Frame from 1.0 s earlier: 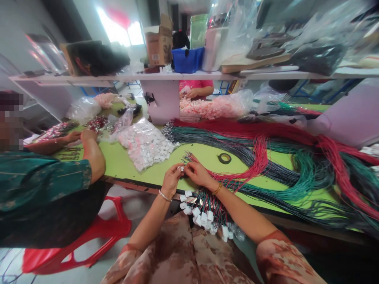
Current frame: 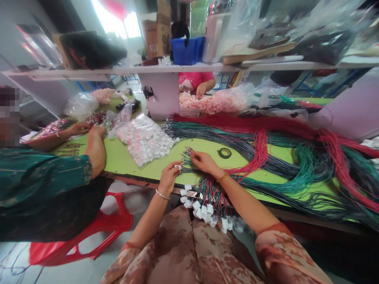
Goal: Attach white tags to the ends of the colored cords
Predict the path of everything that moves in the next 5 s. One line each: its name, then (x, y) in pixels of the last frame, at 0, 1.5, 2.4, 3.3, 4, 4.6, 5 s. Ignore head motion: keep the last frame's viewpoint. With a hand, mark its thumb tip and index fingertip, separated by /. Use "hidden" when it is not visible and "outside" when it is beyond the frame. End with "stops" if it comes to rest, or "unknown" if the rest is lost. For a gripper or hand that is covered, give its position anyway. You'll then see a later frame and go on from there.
small white connector tag: (178, 166) (186, 164) (187, 166) (187, 166) (187, 168) (185, 184) (185, 184)
left hand: (181, 166)/(180, 163) (186, 163)/(186, 162) (187, 163)/(187, 162) (187, 164)/(187, 162) (192, 170)/(192, 167) (176, 158)/(178, 154) (167, 152)/(168, 150)
right hand: (191, 161)/(191, 163) (190, 167)/(192, 169) (192, 151)/(193, 153) (191, 166)/(195, 169) (190, 165)/(193, 169) (190, 166)/(191, 167) (192, 164)/(191, 165)

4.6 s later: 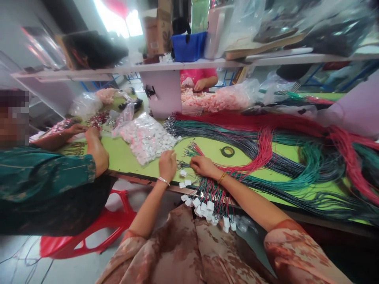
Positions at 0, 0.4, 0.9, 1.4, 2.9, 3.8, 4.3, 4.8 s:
small white connector tag: hidden hidden (180, 162) (182, 164) (187, 166) (185, 163) stops
left hand: (178, 157)/(179, 153) (169, 150)/(170, 149) (178, 161)/(177, 160) (182, 162)/(181, 163) (186, 163)/(185, 164) (184, 162)/(183, 162) (187, 164)/(187, 162) (187, 162)/(187, 161)
right hand: (192, 165)/(193, 166) (194, 162)/(193, 164) (187, 163)/(188, 164) (187, 167)/(188, 168) (191, 151)/(190, 151) (193, 163)/(194, 166) (190, 166)/(192, 170) (194, 151)/(194, 153)

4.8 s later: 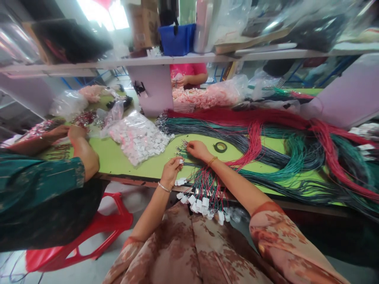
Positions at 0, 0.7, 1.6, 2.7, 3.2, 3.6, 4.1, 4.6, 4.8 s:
small white connector tag: hidden hidden hidden hidden (164, 147) (176, 158) (178, 159) (180, 163) (179, 162)
left hand: (181, 160)/(181, 158) (179, 159)/(178, 157) (183, 165)/(184, 163) (164, 149)/(166, 146) (167, 149)/(165, 146) (175, 157)/(174, 156) (179, 157)/(177, 159) (180, 157)/(178, 162) (179, 159)/(177, 162)
right hand: (188, 149)/(188, 151) (185, 160)/(187, 163) (188, 158)/(190, 162) (189, 162)/(189, 163) (184, 157)/(185, 159) (183, 158)/(185, 160) (184, 162)/(184, 163) (185, 162)/(186, 164) (192, 149)/(193, 153)

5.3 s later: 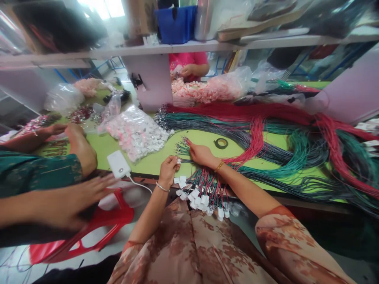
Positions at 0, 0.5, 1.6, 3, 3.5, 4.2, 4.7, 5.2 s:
small white connector tag: (179, 161) (178, 159) (181, 161) (180, 156) (182, 158) (183, 159) (202, 179) hidden
left hand: (179, 157)/(178, 160) (177, 156)/(177, 156) (181, 157)/(181, 158) (180, 154)/(180, 153) (182, 155)/(182, 154) (184, 156)/(184, 154) (203, 179)/(204, 176) (192, 166)/(193, 163)
right hand: (191, 151)/(191, 150) (182, 152)/(183, 153) (187, 154)/(188, 158) (188, 156)/(188, 157) (188, 158)/(190, 161) (188, 157)/(188, 158) (201, 138)/(201, 142) (187, 156)/(187, 156)

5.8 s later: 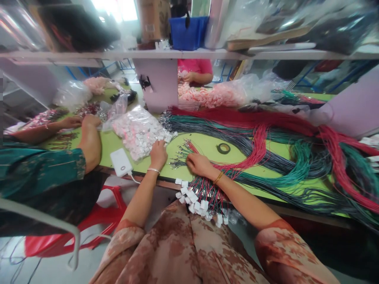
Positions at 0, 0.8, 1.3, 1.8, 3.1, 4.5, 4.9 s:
small white connector tag: hidden (166, 151) (174, 155) (177, 157) stops
left hand: (164, 148)/(166, 144) (166, 150)/(164, 151) (173, 154)/(172, 154) (176, 155)/(174, 156) (180, 157)/(177, 159) (178, 156)/(178, 156) (178, 156)/(178, 155)
right hand: (188, 162)/(188, 162) (183, 158)/(185, 159) (180, 156)/(180, 157) (182, 159)/(181, 160) (184, 161)/(184, 164) (183, 151)/(185, 153) (187, 159)/(187, 163)

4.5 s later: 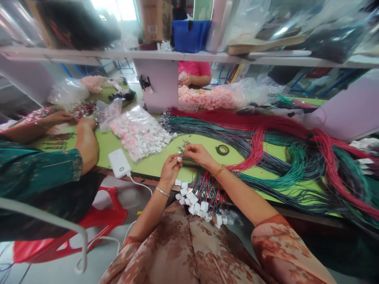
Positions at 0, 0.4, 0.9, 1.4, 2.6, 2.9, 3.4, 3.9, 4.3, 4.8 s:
black tape roll: (222, 149) (222, 149) (222, 149) (222, 149) (222, 149) (222, 149) (222, 149) (222, 149) (222, 149) (215, 147)
small white connector tag: (179, 159) (179, 159) (181, 159) (184, 162) (182, 158) (181, 158) (183, 161) (181, 162) (184, 168) (181, 166)
left hand: (178, 157)/(178, 157) (178, 157)/(178, 156) (180, 158)/(180, 157) (185, 160)/(185, 158) (182, 157)/(182, 156) (182, 157)/(182, 156) (184, 159)/(184, 159) (183, 159)/(181, 160) (193, 168)/(191, 171) (191, 165)/(190, 168)
right hand: (184, 153)/(185, 154) (187, 160)/(187, 164) (187, 160)/(189, 165) (186, 163)/(190, 168) (187, 149)/(187, 151) (190, 159)/(191, 162) (187, 161)/(189, 165) (190, 166)/(189, 163) (198, 161)/(197, 163) (215, 153)/(215, 154)

